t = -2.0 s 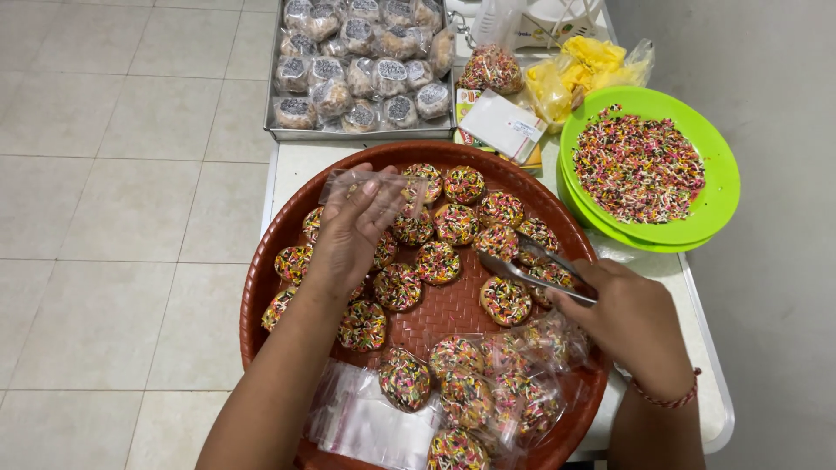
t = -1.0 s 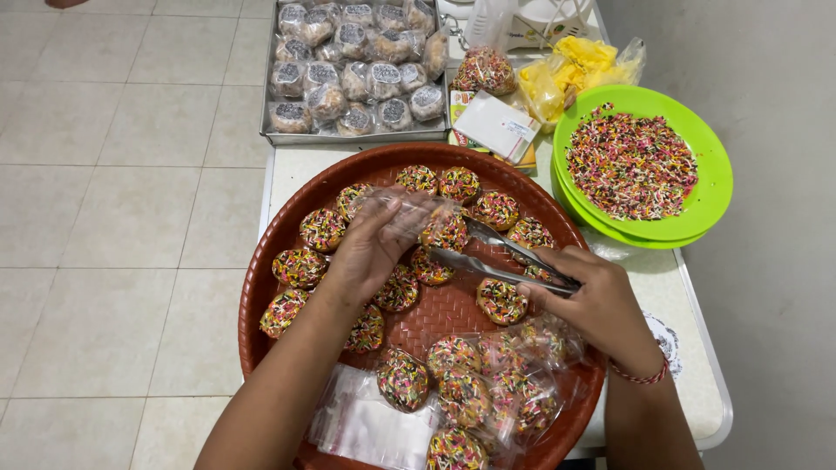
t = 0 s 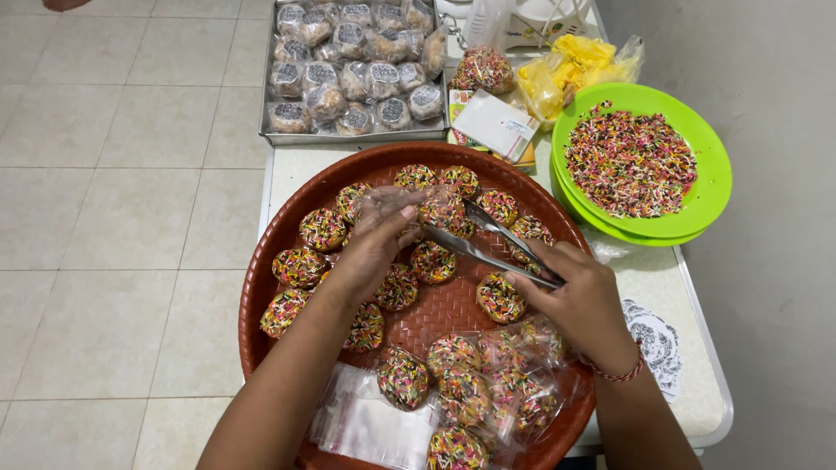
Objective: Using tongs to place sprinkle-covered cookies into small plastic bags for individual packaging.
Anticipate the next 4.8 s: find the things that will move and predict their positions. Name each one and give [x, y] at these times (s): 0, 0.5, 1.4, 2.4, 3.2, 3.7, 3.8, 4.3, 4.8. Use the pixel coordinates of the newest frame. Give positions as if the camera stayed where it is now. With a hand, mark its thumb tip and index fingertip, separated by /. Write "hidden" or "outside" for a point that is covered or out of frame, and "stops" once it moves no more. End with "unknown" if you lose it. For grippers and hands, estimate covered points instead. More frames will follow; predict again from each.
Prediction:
small clear plastic bag: [402, 209] [403, 209] [406, 207] [424, 216] [424, 219] [427, 217] [427, 215] [418, 213] [409, 208]
left hand: [410, 208]/[396, 195] [415, 209]/[413, 195] [415, 223]/[394, 187] [397, 218]/[407, 183] [401, 214]/[401, 181] [439, 233]/[398, 186] [438, 234]/[396, 187] [430, 228]/[397, 190] [416, 215]/[400, 188]
right hand: [512, 277]/[525, 241] [515, 272]/[524, 241] [511, 270]/[518, 241] [523, 274]/[531, 237] [519, 273]/[528, 239] [512, 272]/[526, 239] [511, 274]/[526, 240] [511, 275]/[521, 239] [534, 260]/[528, 237]

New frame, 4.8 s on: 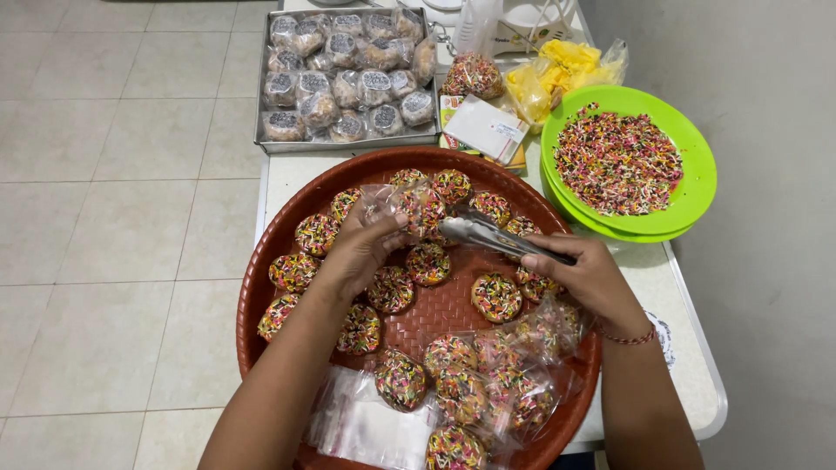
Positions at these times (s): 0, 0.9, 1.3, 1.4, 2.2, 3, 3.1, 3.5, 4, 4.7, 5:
metal tongs: [499, 239] [491, 235] [487, 239] [487, 237] [500, 215] [489, 246] [489, 247] [485, 246] [485, 246] [486, 229] [487, 229]
small clear plastic bag: [401, 210] [409, 217] [410, 219] [411, 217] [424, 184] [412, 209] [411, 211] [401, 210] [392, 204] [400, 182] [401, 185]
sprinkle-covered cookie: [419, 210] [431, 219] [429, 223] [427, 222] [447, 191] [420, 212] [419, 213] [417, 217] [415, 212] [422, 197] [417, 195]
left hand: [408, 216]/[392, 190] [406, 224]/[392, 198] [416, 234]/[398, 195] [420, 236]/[397, 190] [378, 217]/[353, 180] [427, 224]/[413, 229] [436, 229]/[415, 234] [424, 226]/[417, 236] [432, 231]/[423, 240] [412, 210]/[402, 195] [417, 216]/[404, 200]
right hand: [525, 257]/[518, 235] [522, 253]/[519, 232] [515, 258]/[513, 237] [516, 259]/[515, 237] [527, 240]/[530, 223] [501, 267]/[502, 237] [499, 267]/[500, 238] [496, 270]/[500, 240] [494, 268]/[503, 237] [513, 254]/[514, 230] [512, 254]/[512, 230]

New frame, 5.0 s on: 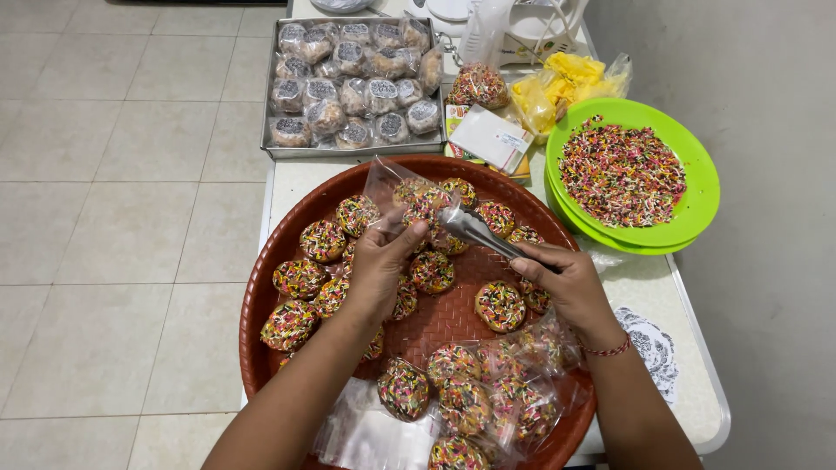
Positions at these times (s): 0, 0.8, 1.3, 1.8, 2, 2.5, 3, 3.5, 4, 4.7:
metal tongs: [491, 239] [501, 233] [493, 246] [491, 250] [483, 258] [480, 263] [481, 267] [481, 268] [484, 266] [494, 243]
small clear plastic bag: [408, 193] [392, 196] [397, 200] [396, 206] [391, 221] [388, 223] [398, 225] [410, 230] [407, 228] [402, 218]
sprinkle-covered cookie: [423, 204] [403, 203] [411, 207] [413, 214] [403, 226] [389, 228] [400, 234] [397, 230] [392, 221] [389, 213]
left hand: [423, 225]/[409, 208] [402, 207]/[396, 207] [414, 213]/[403, 209] [386, 202]/[399, 203] [387, 204]/[400, 201] [367, 201]/[388, 203] [397, 213]/[406, 212] [416, 226]/[427, 221] [405, 214]/[423, 214] [378, 202]/[417, 204]
right hand: [516, 264]/[516, 241] [521, 261]/[525, 236] [504, 273]/[514, 234] [505, 279]/[510, 238] [497, 284]/[499, 243] [499, 281]/[498, 256] [498, 283]/[497, 260] [496, 283]/[497, 259] [500, 283]/[500, 257] [511, 266]/[514, 244]

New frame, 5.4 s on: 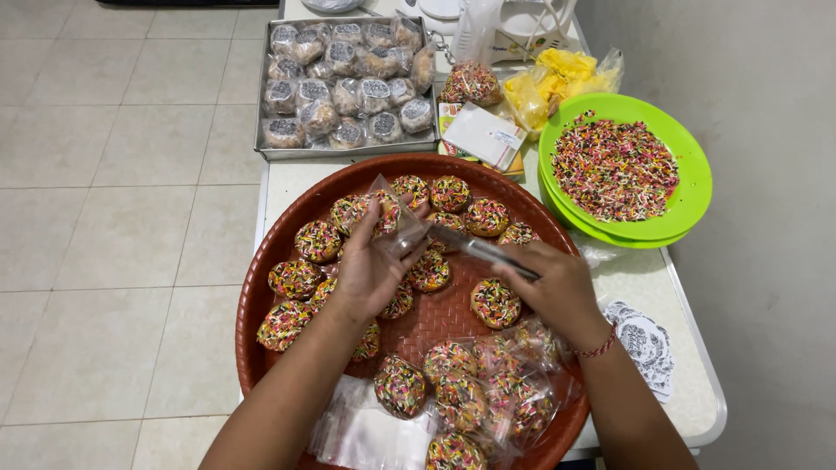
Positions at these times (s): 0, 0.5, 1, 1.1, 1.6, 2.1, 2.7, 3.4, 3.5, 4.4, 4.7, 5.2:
metal tongs: [483, 251] [503, 230] [501, 230] [500, 230] [498, 229] [497, 230] [490, 234] stops
small clear plastic bag: [396, 217] [403, 237] [442, 276] [444, 279] [412, 392] [411, 442] [362, 426] stops
sprinkle-covered cookie: [383, 213] [389, 218] [442, 276] [446, 280] [412, 401] [410, 447] [362, 430] stops
stack of clear plastic bags: [368, 424] [368, 424] [368, 424] [368, 424] [368, 424] [368, 424] [357, 424] [364, 431] [365, 430] [351, 408] [339, 396] [296, 344]
left hand: [372, 201]/[409, 200] [413, 221]/[404, 215] [432, 298]/[427, 235] [437, 304]/[440, 242] [394, 404]/[448, 387] [448, 445]/[491, 394] [342, 426]/[325, 386] [375, 424]/[356, 382] [378, 422]/[364, 380] [310, 405]/[333, 375] [305, 397]/[324, 361] [249, 352]/[268, 319]
right hand: [496, 265]/[497, 250] [518, 252]/[526, 236] [515, 253]/[524, 236] [513, 254]/[523, 236] [512, 255]/[525, 232] [511, 257]/[522, 234] [504, 261]/[519, 232] stops

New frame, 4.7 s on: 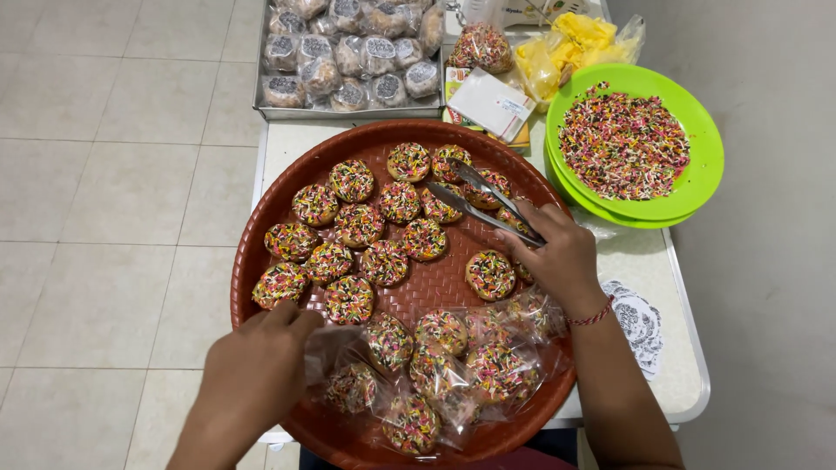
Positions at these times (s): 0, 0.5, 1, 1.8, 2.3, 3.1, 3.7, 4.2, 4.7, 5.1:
metal tongs: [487, 204] [488, 207] [469, 276] [529, 182] [518, 176] [612, 316] [542, 257] [515, 205] [500, 288] [485, 229]
stack of clear plastic bags: [329, 355] [286, 302] [319, 242] [315, 279] [435, 370] [343, 266] [363, 324] [416, 343] [391, 303] [399, 330]
large round brown tray: [406, 295] [406, 295] [406, 295] [410, 297] [405, 296] [412, 295] [393, 292] [390, 283] stops
left hand: [296, 354]/[316, 321] [240, 307]/[260, 276] [287, 237]/[280, 214] [286, 273]/[289, 247] [416, 348]/[414, 327] [320, 258]/[308, 242] [335, 318]/[322, 302] [395, 327]/[396, 310] [368, 288]/[364, 266] [384, 308]/[386, 291]
right hand: [501, 233]/[517, 204] [500, 235]/[514, 204] [485, 288]/[482, 258] [553, 216]/[548, 206] [538, 220]/[540, 205] [589, 361]/[589, 345] [550, 291]/[564, 273] [533, 237]/[545, 216] [499, 331]/[512, 327] [495, 273]/[506, 245]

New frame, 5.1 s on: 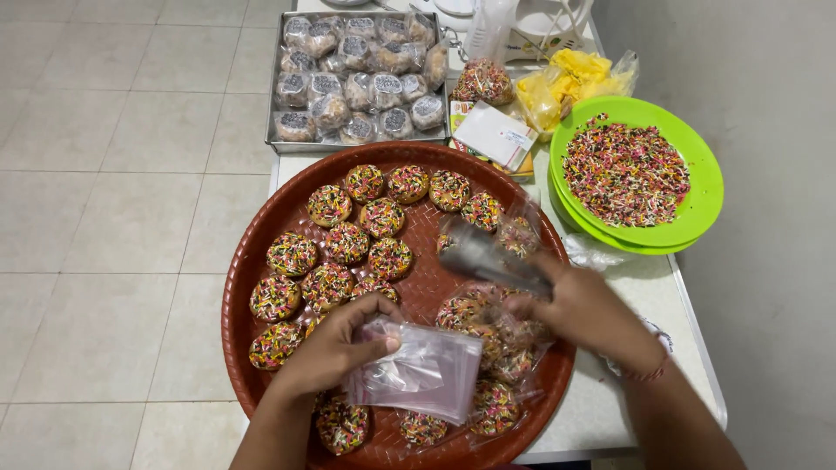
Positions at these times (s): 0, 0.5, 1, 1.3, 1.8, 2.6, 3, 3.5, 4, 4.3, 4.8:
metal tongs: [494, 262] [513, 202] [504, 203] [474, 181] [316, 211] [467, 189] [438, 185] [366, 223] [476, 241] [433, 201] [420, 169]
sprinkle-covered cookie: [482, 211] [482, 211] [477, 208] [432, 184] [289, 225] [281, 223] stops
sprinkle-covered cookie: [449, 191] [449, 191] [449, 191] [449, 191] [449, 191] [440, 188] [390, 183] [302, 259] stops
sprinkle-covered cookie: [453, 244] [453, 244] [453, 244] [453, 244] [453, 244] [453, 244] [453, 244] [453, 244] [437, 240] [378, 198] [336, 201]
left hand: [397, 343]/[398, 326] [402, 341]/[403, 327] [403, 342]/[404, 328] [405, 345]/[407, 330] [404, 345]/[406, 330] [403, 346]/[405, 331] [402, 360]/[414, 339] [403, 360]/[411, 344] [405, 358]/[409, 346] [405, 359]/[410, 345] [400, 348]/[402, 336]
right hand: [505, 307]/[514, 277] [526, 218]/[556, 197] [517, 215]/[552, 196] [487, 204]/[506, 171] [332, 234]/[340, 192] [472, 202]/[516, 186] [448, 211]/[459, 174] [381, 249]/[370, 196] [484, 255]/[518, 226] [441, 226]/[463, 193] [424, 199]/[438, 153]

